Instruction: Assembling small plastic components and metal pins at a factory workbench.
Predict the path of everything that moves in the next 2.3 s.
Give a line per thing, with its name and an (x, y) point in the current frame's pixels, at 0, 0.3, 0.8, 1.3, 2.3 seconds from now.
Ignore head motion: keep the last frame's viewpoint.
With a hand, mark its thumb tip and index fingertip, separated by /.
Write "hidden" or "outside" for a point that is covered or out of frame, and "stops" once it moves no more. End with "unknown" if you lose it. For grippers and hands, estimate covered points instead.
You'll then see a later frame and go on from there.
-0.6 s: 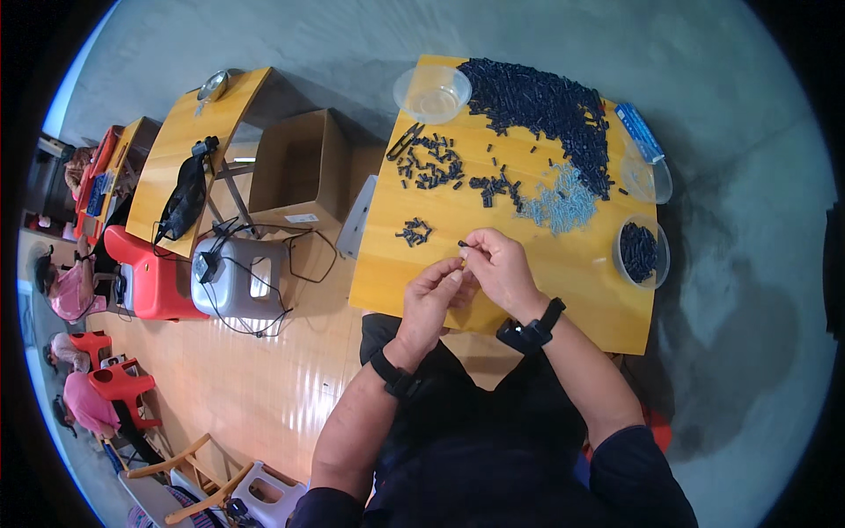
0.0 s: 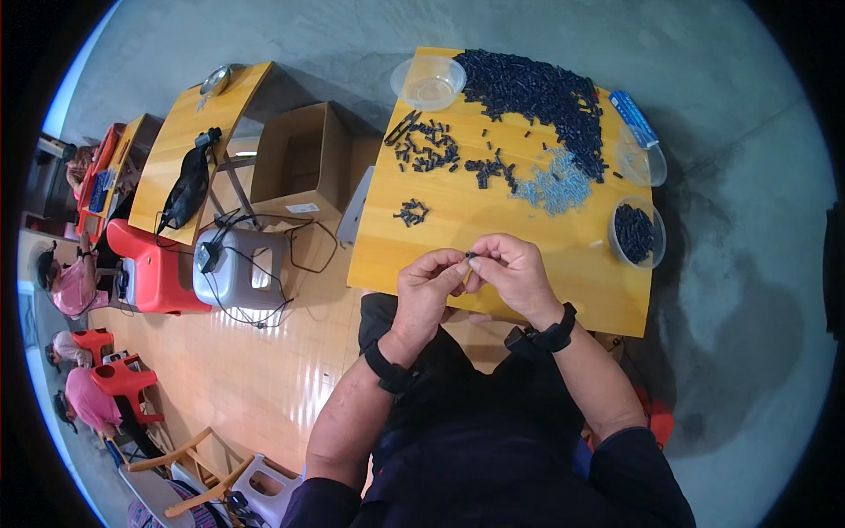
small black plastic sleeve: (470, 255) (471, 259) (468, 263) (471, 267) (477, 275)
left hand: (462, 265)/(464, 258) (466, 270)/(469, 262) (464, 265)/(470, 264) (454, 268)/(459, 268) (474, 280)/(479, 276)
right hand: (475, 259)/(472, 255) (475, 266)/(473, 260) (469, 272)/(468, 272) (535, 222)/(535, 217) (532, 230)/(527, 232)

